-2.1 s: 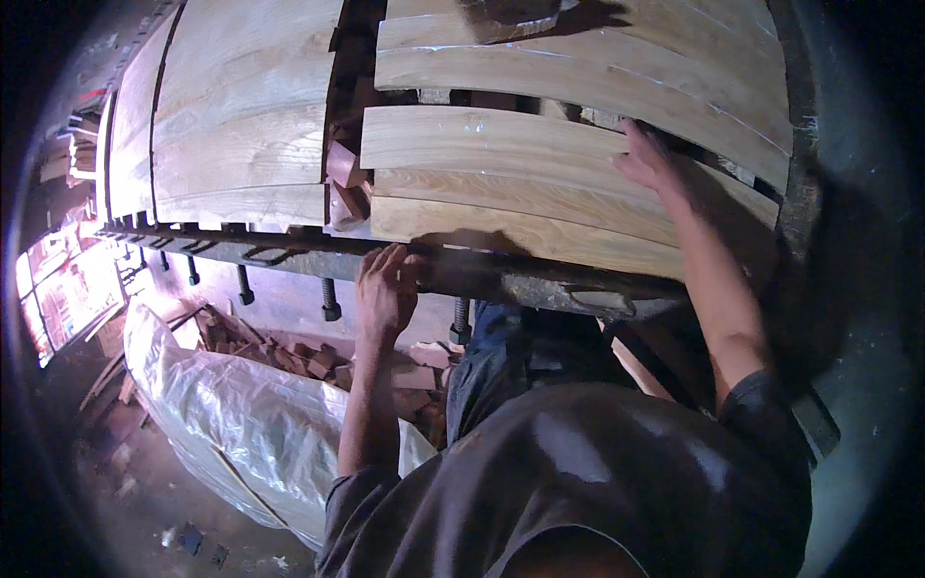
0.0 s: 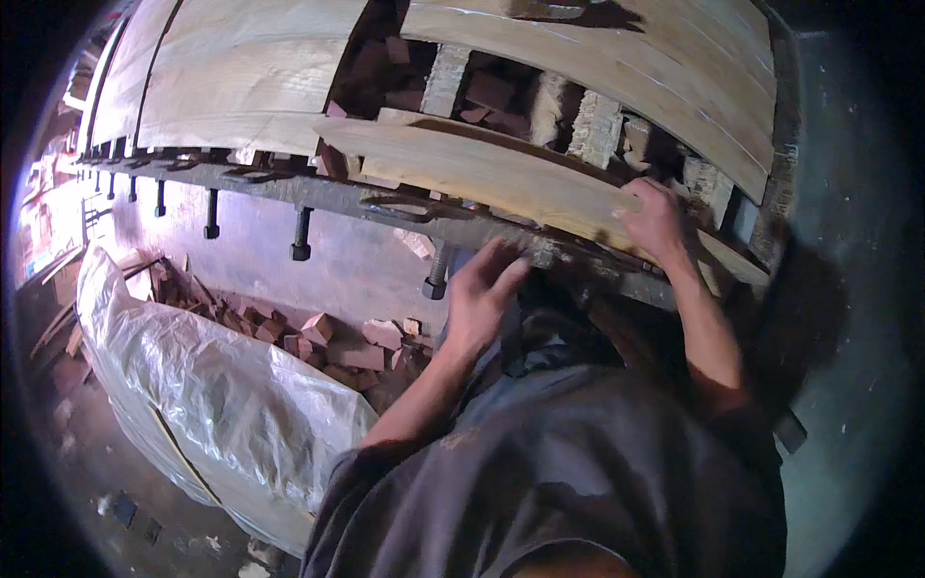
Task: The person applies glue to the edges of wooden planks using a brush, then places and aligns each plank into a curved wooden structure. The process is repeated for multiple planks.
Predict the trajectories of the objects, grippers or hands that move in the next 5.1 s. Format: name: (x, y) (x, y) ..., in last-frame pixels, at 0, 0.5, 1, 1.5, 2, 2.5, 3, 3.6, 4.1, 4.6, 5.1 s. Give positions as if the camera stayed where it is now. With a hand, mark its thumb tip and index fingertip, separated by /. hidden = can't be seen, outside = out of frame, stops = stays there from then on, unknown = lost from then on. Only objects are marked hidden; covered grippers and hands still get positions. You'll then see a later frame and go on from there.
long light wooden plank: (535, 185) (522, 146) (529, 152) (539, 143) (552, 138) (555, 133) stops
small white glue brush: hidden hidden outside outside outside outside outside outside (599, 16) (600, 19) outside
left hand: (511, 265)/(511, 248) (564, 182)/(570, 174) (520, 166)/(524, 152) (530, 144)/(534, 134) (589, 128)/(595, 133) (335, 191)/(324, 171) (321, 182)/(318, 199) (325, 176)/(309, 215) stops
right hand: (620, 210)/(625, 191) (636, 243)/(630, 225) (626, 277)/(624, 258) (646, 253)/(654, 225) (668, 182)/(660, 160) (642, 157)/(645, 128) (614, 18)/outside outside (633, 23)/(628, 25) (636, 29)/(630, 32) (671, 28)/(662, 20)

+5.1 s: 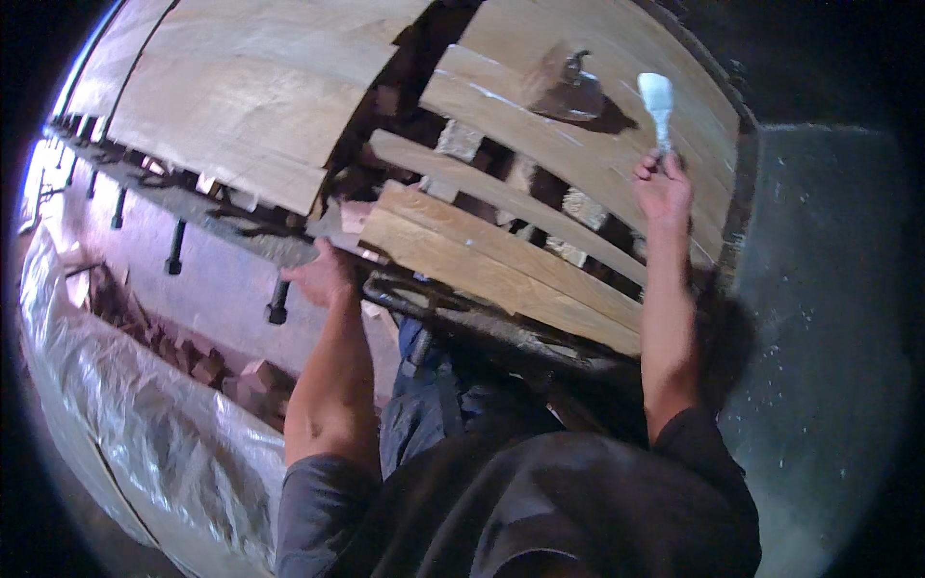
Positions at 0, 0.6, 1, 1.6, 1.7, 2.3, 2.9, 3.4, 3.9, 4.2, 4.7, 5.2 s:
small white glue brush: (659, 116) (435, 144) (465, 165) (581, 233) (599, 243) (668, 289) (697, 313) (708, 323) (719, 332) (709, 326) (630, 268) (664, 287)
left hand: (320, 239)/(287, 271) (324, 238)/(292, 269) (324, 238)/(291, 269) (318, 229)/(290, 265) (315, 231)/(289, 264) (305, 240)/(283, 252) (302, 249)/(278, 236) (312, 256)/(291, 231) (301, 249)/(280, 223) (291, 243)/(271, 219) (298, 241)/(275, 225) (312, 230)/(288, 263)
right hand: (669, 154)/(663, 144) (476, 149)/(474, 142) (506, 174)/(506, 166) (608, 248)/(606, 242) (622, 258)/(620, 252) (679, 299)/(679, 293) (707, 325)/(707, 318) (714, 335)/(716, 328) (722, 344)/(730, 340) (709, 338)/(717, 331) (621, 283)/(629, 272) (671, 301)/(679, 289)

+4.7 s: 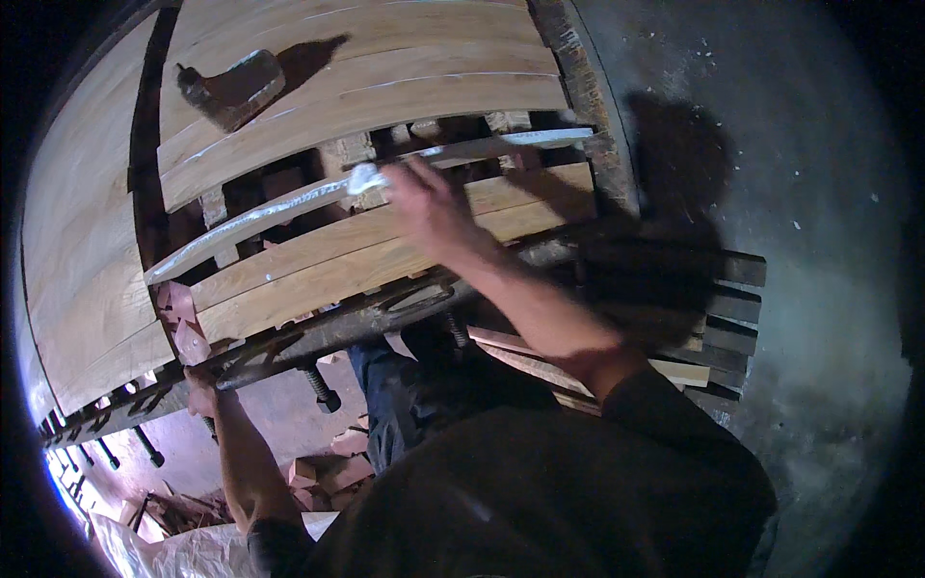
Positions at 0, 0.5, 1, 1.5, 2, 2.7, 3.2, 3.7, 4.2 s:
small white glue brush: (376, 178) (459, 150) (244, 211) (134, 271) (210, 230) (431, 158) (179, 249) (212, 227) (494, 138)
left hand: (209, 370)/(188, 374) (194, 363)/(205, 396) (194, 362)/(204, 403) (195, 363)/(202, 400) (195, 362)/(203, 400) (189, 359)/(204, 396) (195, 366)/(204, 400) (197, 363)/(205, 396) (190, 371)/(187, 377)
right hand: (395, 195)/(387, 179) (483, 156)/(478, 137) (265, 205)/(248, 194) (147, 260)/(133, 255) (237, 220)/(217, 212) (463, 172)/(457, 149) (199, 247)/(185, 231) (241, 227)/(225, 211) (505, 164)/(504, 144)

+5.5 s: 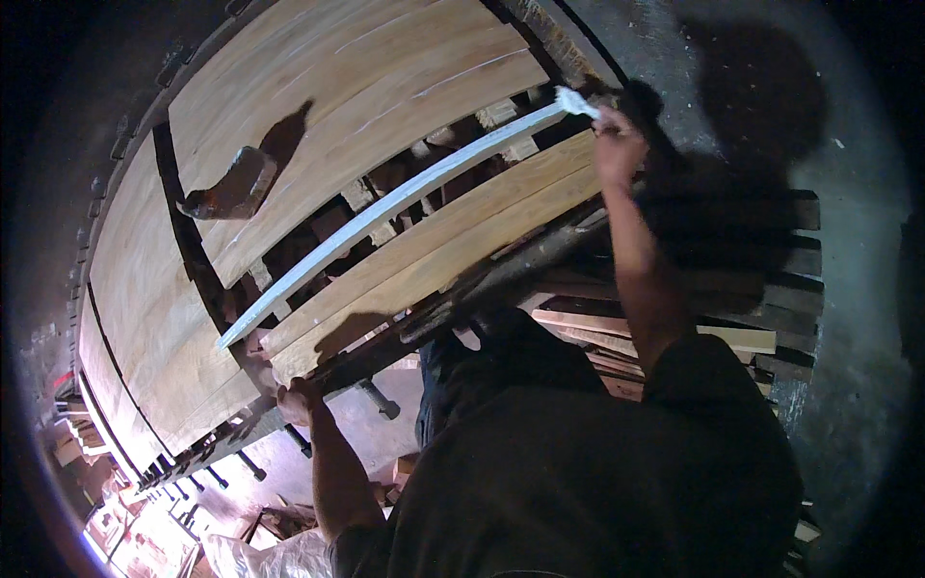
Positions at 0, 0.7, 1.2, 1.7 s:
small white glue brush: (582, 107) (589, 99) (615, 94) (507, 132)
right hand: (589, 132)/(587, 113) (602, 125)/(595, 107) (631, 107)/(624, 94) (535, 139)/(530, 130)

